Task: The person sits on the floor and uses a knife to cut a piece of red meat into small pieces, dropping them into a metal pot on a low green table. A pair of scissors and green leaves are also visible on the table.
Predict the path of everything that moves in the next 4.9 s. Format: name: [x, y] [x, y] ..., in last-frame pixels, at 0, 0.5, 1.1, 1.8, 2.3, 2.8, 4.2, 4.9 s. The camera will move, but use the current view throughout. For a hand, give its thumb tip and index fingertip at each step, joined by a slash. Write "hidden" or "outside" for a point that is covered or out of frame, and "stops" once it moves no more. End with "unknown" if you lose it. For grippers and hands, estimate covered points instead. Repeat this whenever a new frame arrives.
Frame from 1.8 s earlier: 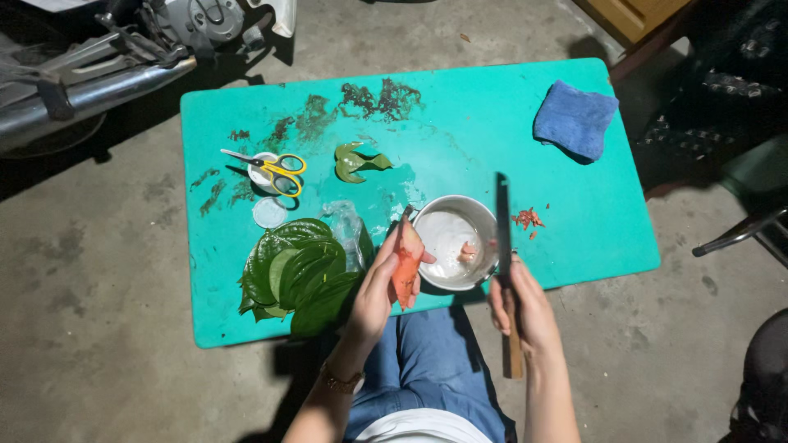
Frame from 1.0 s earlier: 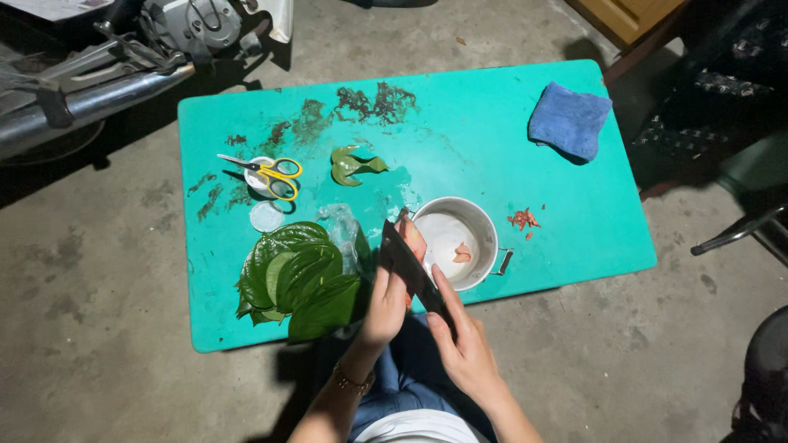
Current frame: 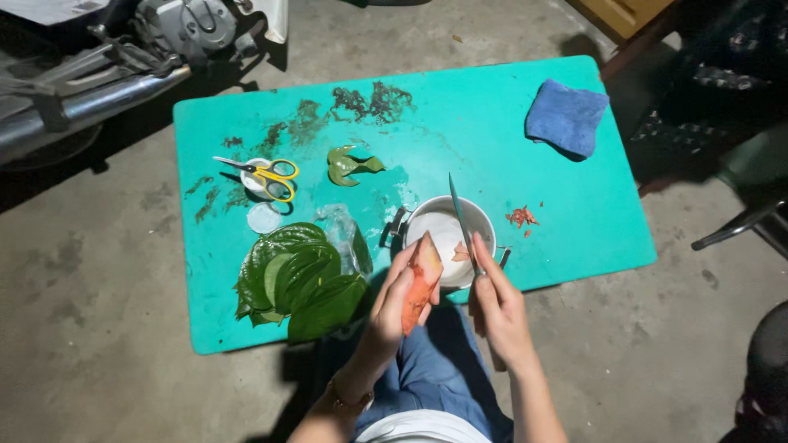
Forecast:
wooden-handled knife: [474, 265] [461, 269] [438, 278] [426, 281] [422, 276] [425, 267] [491, 273] [430, 281]
large reddish meat-like chunk: [420, 283] [413, 267] [402, 269] [413, 274] [414, 274] [420, 270] [421, 269] [414, 263]
left hand: [405, 271]/[428, 243] [396, 270]/[401, 232] [393, 270]/[391, 243] [406, 280]/[421, 249] [407, 282]/[418, 267] [411, 279]/[420, 273] [405, 269]/[422, 247] [405, 264]/[417, 242]
right hand: [479, 281]/[479, 245] [462, 271]/[473, 231] [439, 296]/[442, 250] [427, 306]/[440, 250] [423, 299]/[434, 254] [425, 291]/[436, 252] [508, 259]/[473, 271] [428, 303]/[443, 250]

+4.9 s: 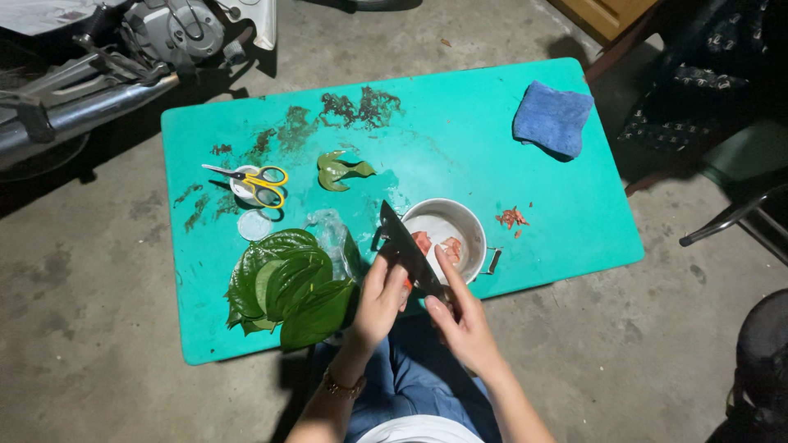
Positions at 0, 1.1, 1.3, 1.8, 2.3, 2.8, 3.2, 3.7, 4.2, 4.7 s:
wooden-handled knife: [428, 281] [410, 276] [410, 273] [411, 269] [416, 261] [445, 281] [456, 290] [436, 288] [462, 298] [494, 289]
large reddish meat-like chunk: [412, 263] [402, 266] [404, 265] [409, 262] [412, 253] [408, 268] [408, 274] [418, 283] [419, 285] [410, 288]
left hand: [404, 264]/[415, 242] [390, 281]/[399, 258] [394, 275]/[404, 284] [396, 278]/[401, 262] [406, 267]/[403, 268] [403, 268]/[408, 243] [403, 269]/[416, 258] [414, 286]/[414, 300] [409, 291]/[423, 272] [392, 281]/[420, 265]
right hand: [427, 303]/[441, 250] [408, 296]/[421, 252] [407, 292]/[420, 250] [411, 288]/[419, 249] [418, 281]/[424, 244] [452, 275]/[431, 257] [466, 275]/[447, 282] [433, 305]/[440, 259] [481, 291]/[447, 282] [510, 273]/[475, 270]

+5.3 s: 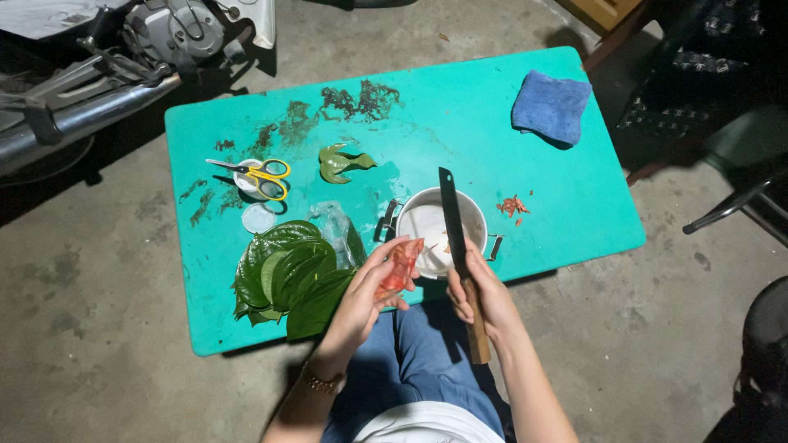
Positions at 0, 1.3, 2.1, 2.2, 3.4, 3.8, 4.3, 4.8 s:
wooden-handled knife: [462, 266] [425, 287] [416, 284] [411, 283] [418, 274] [473, 259] [458, 266] [445, 272]
large reddish meat-like chunk: [399, 268] [400, 270] [402, 266] [400, 268] [406, 281] [405, 284] [403, 272] [399, 270]
left hand: [387, 263]/[406, 241] [388, 272]/[407, 239] [393, 259]/[393, 220] [392, 261]/[391, 221] [393, 267]/[414, 245] [399, 255]/[429, 249] [391, 252]/[410, 226] [394, 255]/[401, 223]
right hand: [471, 254]/[451, 233] [423, 310]/[437, 250] [419, 308]/[429, 250] [417, 309]/[427, 251] [424, 298]/[431, 264] [493, 244]/[468, 284] [464, 254]/[442, 238] [446, 284]/[444, 243]

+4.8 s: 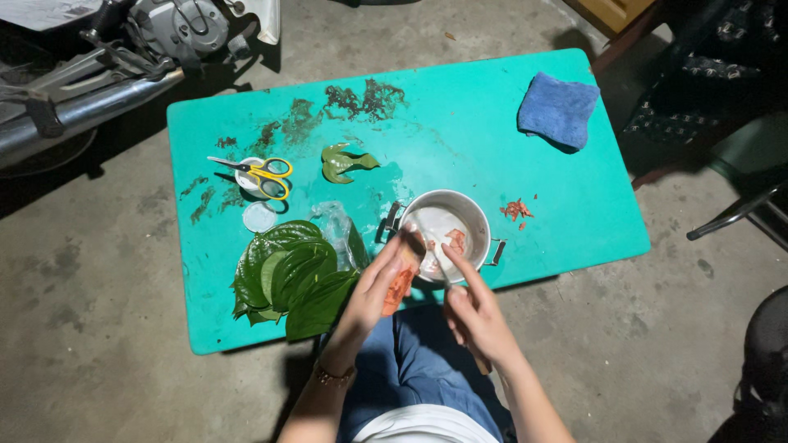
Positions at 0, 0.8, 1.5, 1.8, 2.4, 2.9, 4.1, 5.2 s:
wooden-handled knife: [448, 279] [431, 294] [538, 244] [546, 226] [554, 209] [573, 227] [420, 293] [424, 296]
large reddish meat-like chunk: [401, 276] [409, 279] [408, 283] [405, 285] [400, 283] [398, 271] [399, 258] [413, 292]
left hand: [397, 260]/[404, 228] [412, 282]/[422, 237] [410, 272]/[421, 235] [409, 272]/[420, 240] [402, 270]/[414, 238] [390, 262]/[406, 226] [393, 256]/[384, 216] [405, 282]/[423, 264]
right hand: [449, 292]/[448, 249] [433, 321]/[437, 265] [560, 233]/[515, 221] [534, 230]/[521, 211] [530, 210]/[537, 215] [576, 217]/[555, 202] [435, 328]/[434, 289] [433, 327]/[442, 275]

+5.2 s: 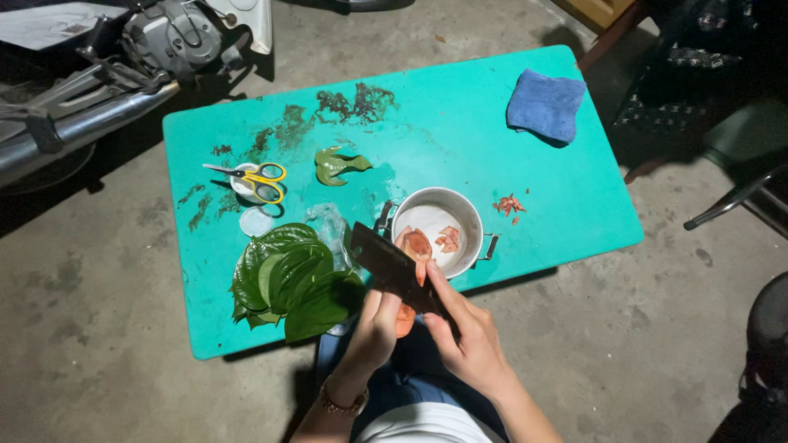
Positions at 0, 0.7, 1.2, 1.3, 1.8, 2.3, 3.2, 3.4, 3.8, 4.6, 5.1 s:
wooden-handled knife: [417, 287] [495, 261] [473, 260] [470, 262] [433, 284] [427, 287] [447, 270] [460, 251] [497, 253] [535, 231] [430, 281]
large reddish meat-like chunk: [408, 284] [416, 293] [417, 278] [418, 275] [414, 277] [412, 284] [427, 275] [434, 271] [401, 254] [405, 269] [411, 278]
left hand: [399, 275]/[416, 257] [408, 276]/[426, 247] [406, 261]/[435, 245] [404, 260]/[433, 245] [402, 271]/[419, 249] [410, 276]/[427, 250] [423, 270]/[438, 252] [438, 260]/[448, 252] [388, 246]/[397, 215] [392, 262]/[409, 233] [403, 273]/[412, 240]
right hand: [427, 317]/[433, 265] [504, 275]/[497, 246] [483, 262]/[464, 245] [478, 259]/[463, 245] [440, 307]/[451, 249] [435, 315]/[446, 260] [456, 296]/[463, 250] [467, 272]/[476, 243] [509, 252]/[490, 232] [548, 228]/[525, 213] [437, 304]/[446, 248]

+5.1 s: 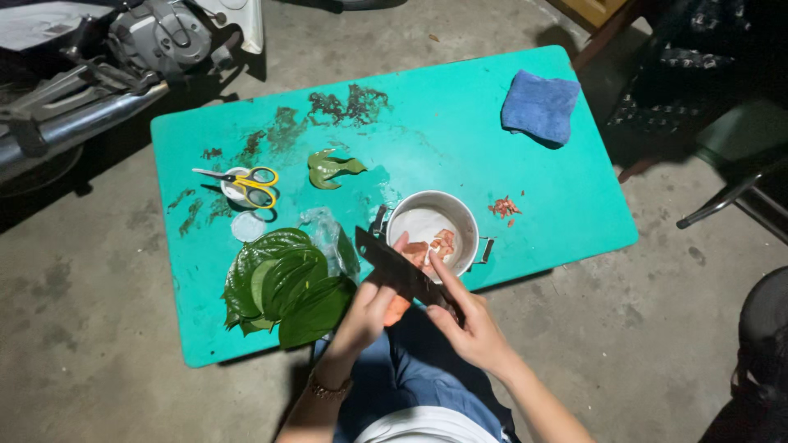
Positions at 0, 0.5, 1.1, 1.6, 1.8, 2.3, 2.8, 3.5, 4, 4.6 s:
wooden-handled knife: [424, 288] [411, 299] [452, 256] [470, 261] [460, 265] [418, 293] [411, 296] [410, 282] [419, 291] [436, 291]
large reddish meat-like chunk: [404, 284] [397, 297] [411, 319] [397, 289] [395, 285] [392, 289] [391, 294] [395, 297] [393, 297] [388, 279]
left hand: [396, 279]/[404, 245] [400, 287]/[411, 256] [401, 307]/[416, 280] [377, 266]/[403, 250] [383, 265]/[410, 239] [384, 269]/[418, 246] [395, 272]/[410, 247] [384, 275]/[403, 249] [375, 266]/[401, 262] [404, 282]/[419, 273]
right hand: [431, 311]/[439, 255] [420, 325]/[423, 269] [461, 276]/[454, 248] [483, 257]/[459, 251] [468, 261]/[454, 235] [428, 318]/[431, 255] [420, 320]/[421, 267] [421, 306]/[420, 271] [431, 315]/[429, 262] [452, 293]/[426, 263]

